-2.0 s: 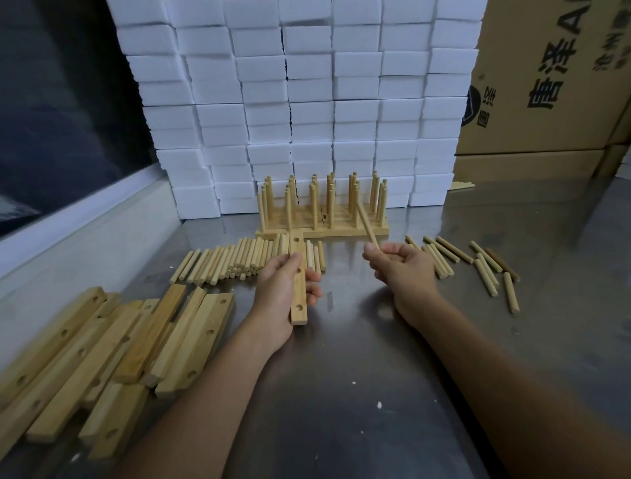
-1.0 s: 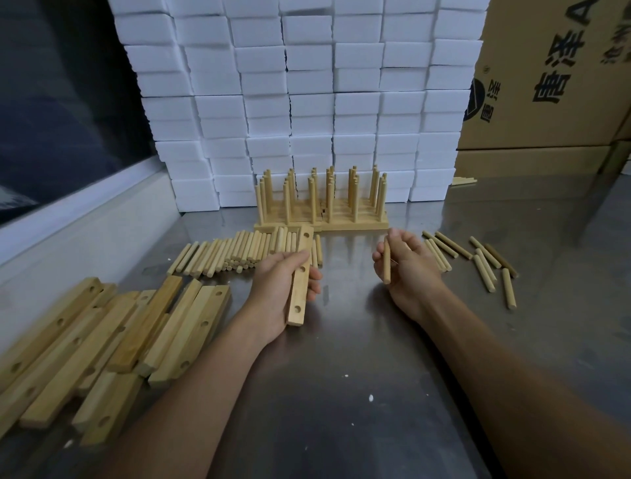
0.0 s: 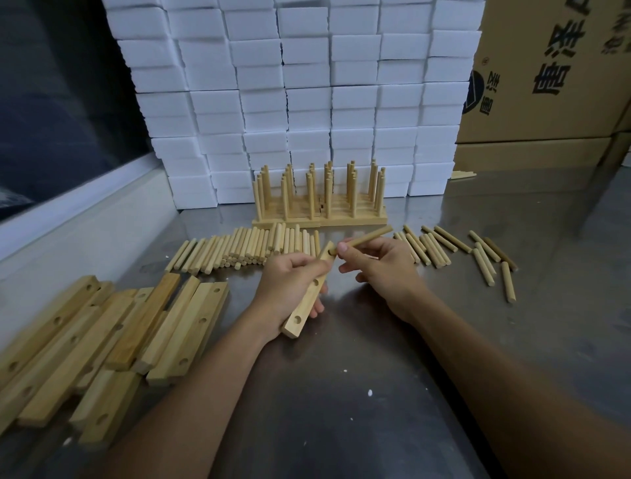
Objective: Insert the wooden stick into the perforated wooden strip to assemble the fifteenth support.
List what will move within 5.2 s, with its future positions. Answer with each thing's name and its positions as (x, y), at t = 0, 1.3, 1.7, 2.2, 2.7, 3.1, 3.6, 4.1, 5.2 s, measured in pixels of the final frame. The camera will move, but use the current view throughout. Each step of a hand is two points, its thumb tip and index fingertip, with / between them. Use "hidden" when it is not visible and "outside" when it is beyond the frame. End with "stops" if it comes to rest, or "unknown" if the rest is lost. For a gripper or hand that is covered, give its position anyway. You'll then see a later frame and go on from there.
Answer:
wooden strip with three holes: (310, 289) (310, 300) (310, 298) (281, 271) (281, 271) (283, 269) (283, 265) (284, 259) (302, 261)
round wooden stick: (365, 238) (357, 245) (354, 240) (272, 208) (269, 207) (273, 205) (272, 207) (278, 200) (307, 203)
round wooden stick: hidden hidden hidden hidden hidden (340, 229) (352, 210) (377, 233) (380, 232)
left hand: (328, 263)/(327, 274) (333, 264)/(331, 283) (331, 258)/(328, 273) (275, 243)/(292, 247) (273, 245)/(293, 248) (279, 242)/(296, 247) (283, 256)/(295, 250) (285, 249)/(293, 245) (310, 259)/(316, 244)
right hand: (338, 245)/(336, 246) (333, 249)/(330, 258) (325, 246)/(332, 245) (321, 254)/(328, 261) (321, 239)/(338, 249) (349, 231)/(343, 252) (370, 229)/(365, 225) (398, 227)/(380, 229) (352, 240)/(358, 236)

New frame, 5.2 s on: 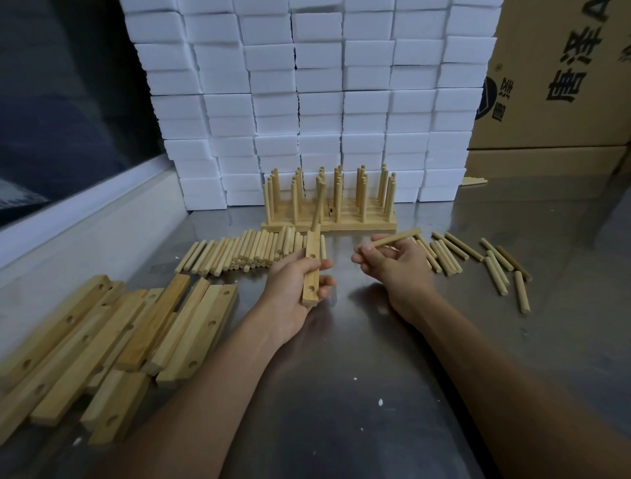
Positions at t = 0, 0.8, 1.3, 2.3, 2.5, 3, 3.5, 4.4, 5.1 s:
round wooden stick: (318, 207) (331, 209) (336, 210) (340, 211) (328, 210) (311, 209) stops
round wooden stick: (391, 238) (348, 243) (327, 239) (341, 234) (329, 229) (313, 228) stops
round wooden stick: hidden hidden hidden hidden hidden hidden hidden (395, 257) (418, 240)
left hand: (320, 264)/(326, 249) (324, 268)/(340, 253) (324, 276)/(340, 260) (320, 262)/(337, 253) (316, 255)/(335, 249) (306, 258)/(319, 254) stops
right hand: (363, 246)/(368, 241) (333, 244)/(327, 252) (318, 244)/(329, 255) (321, 242)/(331, 259) (316, 242)/(318, 253) (368, 247)/(370, 265) (392, 264)/(396, 273) (419, 230)/(413, 236) (422, 234)/(419, 221)

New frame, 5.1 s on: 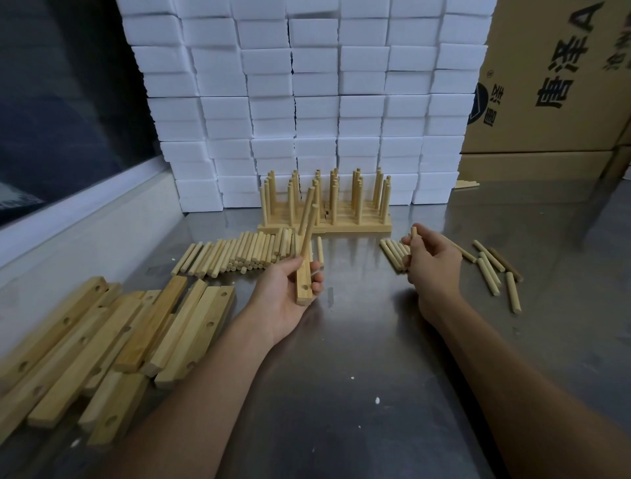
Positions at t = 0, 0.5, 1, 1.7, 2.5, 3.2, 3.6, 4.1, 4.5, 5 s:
round wooden stick: (309, 231) (307, 230) (299, 230) (299, 231) (302, 231) (302, 230) (309, 229) (315, 230) (314, 231) (326, 228)
round wooden stick: (413, 242) (423, 250) (380, 235) (331, 262) (305, 258) (305, 255) (313, 257) (303, 279) (301, 280) (352, 259)
right hand: (416, 235)/(414, 223) (397, 244)/(400, 226) (368, 240)/(359, 251) (317, 267)/(314, 274) (295, 272)/(305, 279) (294, 267)/(308, 279) (302, 250)/(310, 251) (308, 253)/(322, 261) (311, 256)/(326, 265) (354, 238)/(354, 245)

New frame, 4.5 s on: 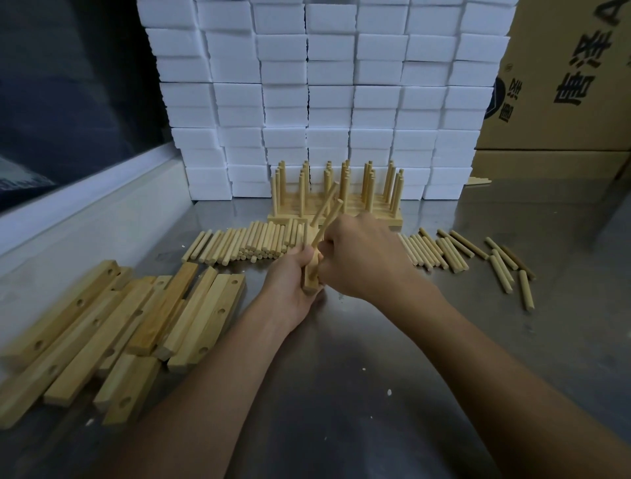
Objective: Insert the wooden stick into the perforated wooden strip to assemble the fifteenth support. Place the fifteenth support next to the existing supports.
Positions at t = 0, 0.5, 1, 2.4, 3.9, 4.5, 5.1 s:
wooden strip with three holes: (312, 260) (324, 251) (316, 247) (306, 223) stops
round wooden stick: (324, 203) (319, 197) (292, 205) (278, 197) stops
round wooden stick: (327, 221) (341, 219) (329, 211) (307, 199) stops
round wooden stick: (317, 270) (366, 251) (368, 222) (337, 198) stops
wooden strip with three holes: (197, 318) (197, 318) (197, 318) (197, 318) hidden hidden (302, 303)
left hand: (314, 251)/(322, 239) (319, 243)/(327, 243) (323, 251)/(319, 236) (297, 248)/(303, 246) (244, 273)/(233, 257) (298, 276)/(303, 268) (326, 235)/(323, 249)
right hand: (324, 247)/(340, 256) (367, 230)/(367, 237) (350, 253)/(354, 257) (344, 225)/(340, 224) (380, 255)/(376, 253) (380, 255)/(376, 255) (397, 249)/(402, 233)

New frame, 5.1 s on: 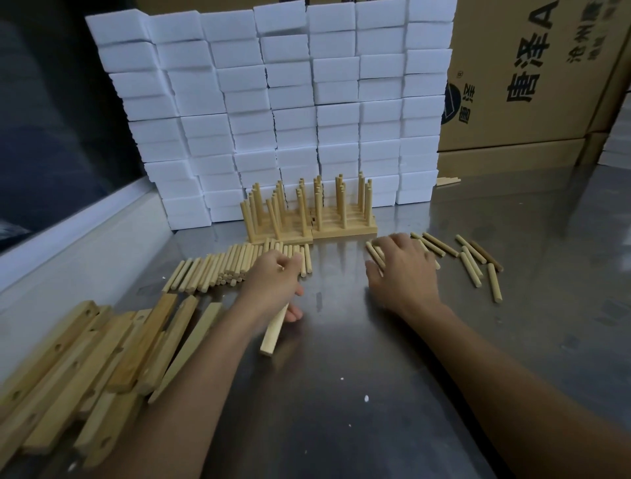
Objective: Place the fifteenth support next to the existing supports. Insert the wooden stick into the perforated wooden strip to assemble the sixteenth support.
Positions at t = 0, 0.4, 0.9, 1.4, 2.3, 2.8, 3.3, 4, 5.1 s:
wooden strip with three holes: (277, 321) (292, 302) (294, 304) (295, 303) (301, 293) (303, 295) (308, 289) (316, 271) (324, 271)
round wooden stick: hidden hidden (373, 261) (375, 248) (344, 259) (344, 261) (340, 260) (338, 264) (344, 269)
left hand: (298, 251)/(297, 266) (313, 268)/(312, 275) (308, 268)/(313, 277) (306, 255)/(317, 273) (301, 251)/(322, 260) (315, 261)/(321, 267) (326, 259)/(327, 256) (325, 265)/(328, 268) (332, 270)/(331, 263)
right hand: (369, 257)/(373, 240) (373, 261)/(380, 264) (378, 262)/(387, 270) (379, 258)/(369, 243) (338, 257)/(339, 257) (335, 255)/(341, 264) (338, 260)/(333, 256) (341, 272)/(337, 268) (345, 268)/(332, 269)

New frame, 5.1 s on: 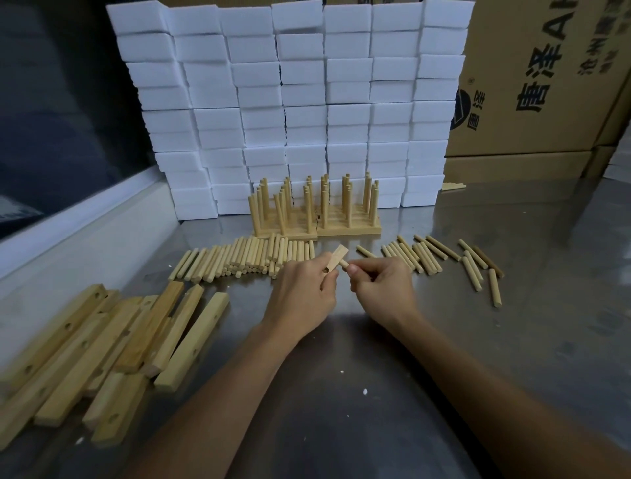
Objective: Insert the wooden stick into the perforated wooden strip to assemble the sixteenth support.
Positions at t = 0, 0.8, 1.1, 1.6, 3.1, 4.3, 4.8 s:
wooden strip with three holes: (329, 267) (290, 278) (286, 280) (285, 280) (295, 268) (310, 273) (311, 270)
round wooden stick: (348, 267) (308, 217) (291, 221) (290, 221) (294, 213) (332, 218) (335, 222)
round wooden stick: (369, 254) (369, 254) (366, 254) (372, 269) (383, 256) (343, 263) (331, 256)
left hand: (337, 267)/(336, 260) (292, 246)/(298, 243) (282, 252)/(296, 253) (282, 260)/(296, 256) (306, 264)/(311, 256) (318, 273)/(329, 264) (319, 267)/(329, 263)
right hand: (349, 266)/(336, 266) (384, 249)/(380, 257) (360, 264)/(362, 247) (371, 267)/(379, 278) (372, 246)/(373, 254) (335, 263)/(331, 258) (316, 256)/(319, 260)

